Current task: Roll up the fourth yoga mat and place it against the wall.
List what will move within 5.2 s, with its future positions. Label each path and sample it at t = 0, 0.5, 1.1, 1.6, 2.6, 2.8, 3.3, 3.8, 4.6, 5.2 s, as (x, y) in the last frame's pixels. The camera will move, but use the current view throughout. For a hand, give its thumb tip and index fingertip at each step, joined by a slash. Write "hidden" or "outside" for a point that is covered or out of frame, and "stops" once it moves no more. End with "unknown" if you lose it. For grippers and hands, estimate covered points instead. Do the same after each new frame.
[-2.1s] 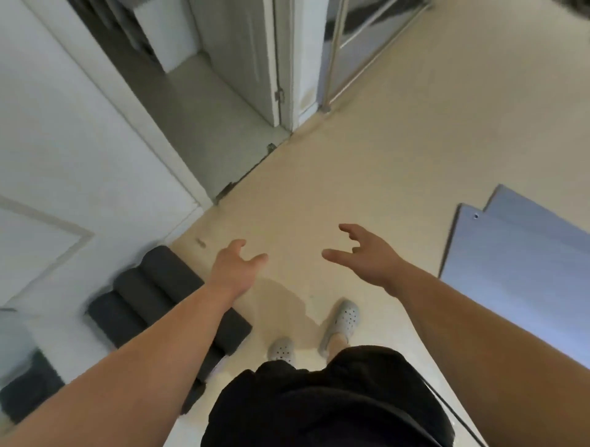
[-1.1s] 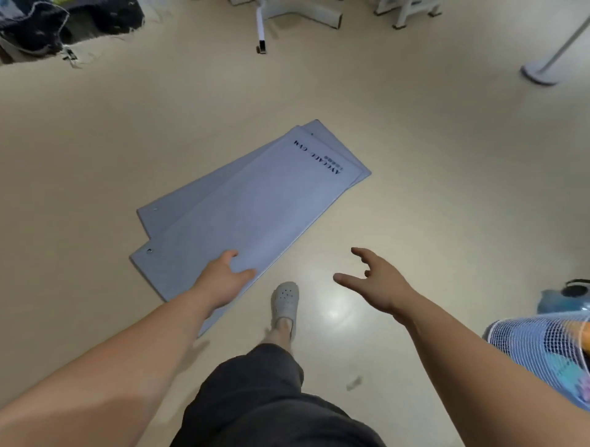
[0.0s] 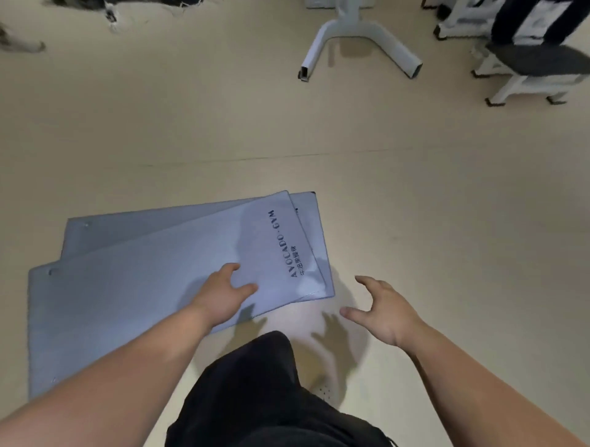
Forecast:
blue yoga mat with black underside: (161, 281) (161, 281) (161, 281) (161, 281) (257, 256) (257, 255) (260, 259) (263, 260) (262, 264) (258, 267)
left hand: (255, 282)/(238, 262) (268, 206)/(248, 206) (312, 222)/(297, 237) (312, 257)/(301, 267) (315, 267)/(303, 265) (312, 263)/(303, 261) (310, 281)/(304, 279) (313, 289)/(312, 287) (291, 302)/(294, 303) (308, 279)/(292, 278)
right hand: (342, 308)/(356, 273) (334, 193)/(329, 172) (319, 194)/(306, 189) (309, 239)/(296, 233) (306, 235)/(291, 236) (301, 228)/(288, 235) (306, 231)/(306, 235) (315, 240)/(314, 242) (308, 249)/(295, 256) (304, 253)/(287, 259)

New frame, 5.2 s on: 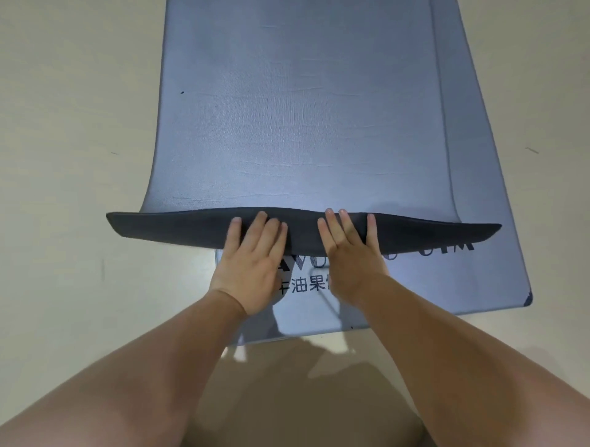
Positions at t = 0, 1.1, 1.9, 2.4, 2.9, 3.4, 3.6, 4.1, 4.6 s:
blue yoga mat with black underside: (300, 124) (308, 131) (305, 146) (304, 149) (304, 141) (312, 159) (311, 156) (310, 147) (311, 138)
left hand: (266, 272)/(270, 227) (269, 261)/(272, 249) (271, 225)/(263, 214) (272, 263)/(278, 227) (279, 247)/(290, 217) (304, 275)/(295, 249) (284, 256)/(298, 234) (293, 198)/(302, 180) (302, 242)/(286, 198)
right hand: (341, 263)/(324, 213) (366, 253)/(349, 254) (340, 277)/(338, 227) (352, 252)/(333, 211) (360, 242)/(334, 211) (365, 260)/(342, 249) (366, 249)/(357, 249) (344, 257)/(348, 208) (330, 238)/(341, 174)

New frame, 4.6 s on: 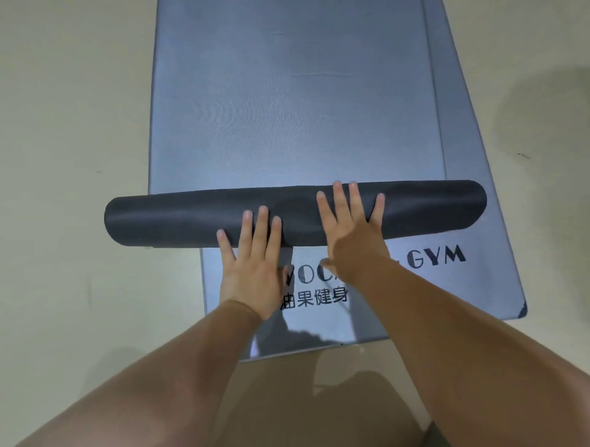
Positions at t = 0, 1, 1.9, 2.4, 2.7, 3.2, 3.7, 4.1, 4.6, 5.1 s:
blue yoga mat with black underside: (295, 152) (292, 155) (297, 143) (301, 124) (302, 112) (300, 122) (300, 175) (299, 159) (305, 154) (304, 151)
left hand: (287, 259)/(268, 216) (277, 278)/(273, 230) (317, 249)/(291, 157) (312, 228)/(296, 160) (311, 207)/(298, 121) (287, 186)/(300, 137) (298, 281)/(287, 195) (295, 260)/(291, 166) (302, 235)/(296, 159) (293, 237)/(300, 157)
right hand: (317, 253)/(325, 189) (344, 245)/(306, 203) (324, 277)/(343, 207) (331, 223)/(338, 140) (329, 216)/(333, 138) (345, 184)/(316, 137) (332, 268)/(305, 214) (318, 276)/(317, 210) (364, 235)/(345, 168) (365, 220)/(335, 164)

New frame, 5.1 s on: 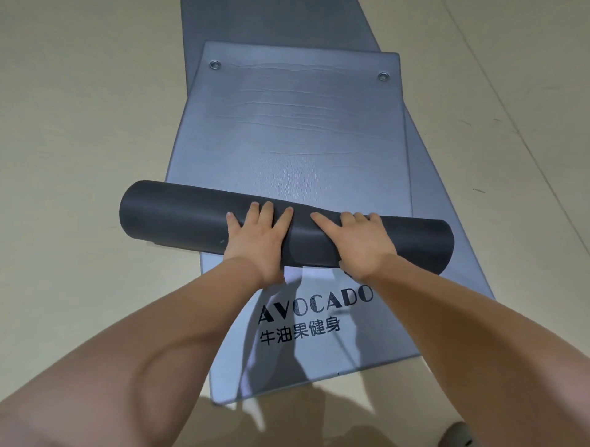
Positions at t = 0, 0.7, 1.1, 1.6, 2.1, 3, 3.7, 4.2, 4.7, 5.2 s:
blue yoga mat with black underside: (290, 198) (290, 201) (286, 237) (282, 243) (282, 236) (272, 187) (271, 175) (286, 255) (286, 245) (285, 223)
left hand: (285, 271)/(287, 203) (271, 259)/(292, 204) (275, 301)/(293, 259) (265, 304)/(286, 251) (287, 311)/(260, 248) (276, 250)/(259, 173) (273, 215)/(264, 164) (278, 302)/(277, 241) (304, 304)/(280, 215) (298, 231)/(272, 191)
right hand: (347, 252)/(316, 207) (341, 271)/(313, 208) (360, 305)/(319, 254) (347, 296)/(315, 238) (346, 287)/(306, 219) (300, 241)/(293, 157) (306, 212)/(283, 160) (316, 300)/(292, 244) (313, 279)/(309, 202) (309, 275)/(316, 193)

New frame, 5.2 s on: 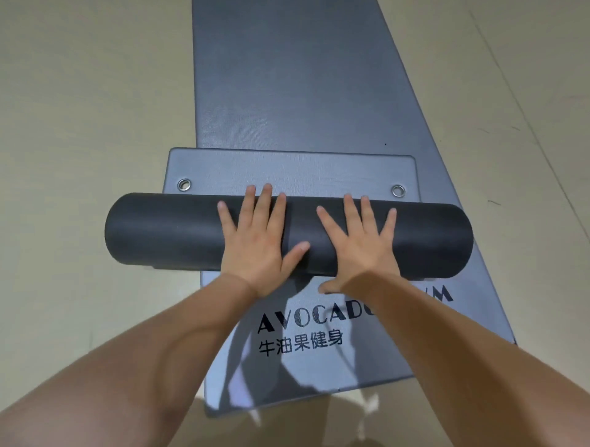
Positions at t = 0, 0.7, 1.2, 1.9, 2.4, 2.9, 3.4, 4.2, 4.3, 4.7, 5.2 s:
blue yoga mat with black underside: (291, 230) (292, 185) (291, 212) (283, 255) (286, 237) (275, 272) (315, 85) hidden hidden hidden hidden
left hand: (305, 240)/(279, 196) (293, 230)/(286, 143) (279, 249)/(286, 177) (271, 282)/(286, 203) (272, 271)/(252, 235) (264, 259)/(265, 266) (324, 134)/(287, 121) unknown
right hand: (314, 286)/(326, 200) (323, 228)/(320, 146) (326, 250)/(317, 180) (312, 312)/(298, 219) (313, 270)/(302, 188) (269, 304)/(293, 248) (341, 190)/(377, 105) unknown

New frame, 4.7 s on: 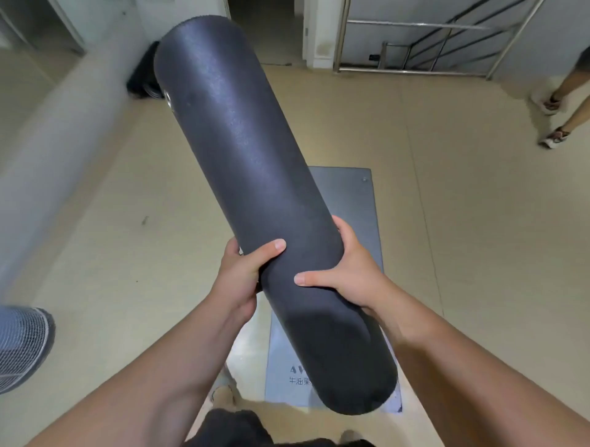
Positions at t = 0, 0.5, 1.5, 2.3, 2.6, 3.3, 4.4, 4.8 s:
blue yoga mat with black underside: (278, 217) (69, 64) outside (84, 3) (112, 69) (132, 120) (117, 108) (117, 103)
left hand: (284, 244)/(265, 230) (76, 85)/(90, 89) outside (80, 6)/(81, 10) (108, 68)/(111, 73) (126, 119)/(131, 125) (115, 123)/(109, 112) (114, 115)/(106, 105)
right hand: (296, 283)/(319, 215) (93, 129)/(129, 77) outside (79, 6)/(101, 15) (105, 66)/(124, 73) (124, 117)/(141, 124) (111, 113)/(127, 109) (121, 108)/(136, 107)

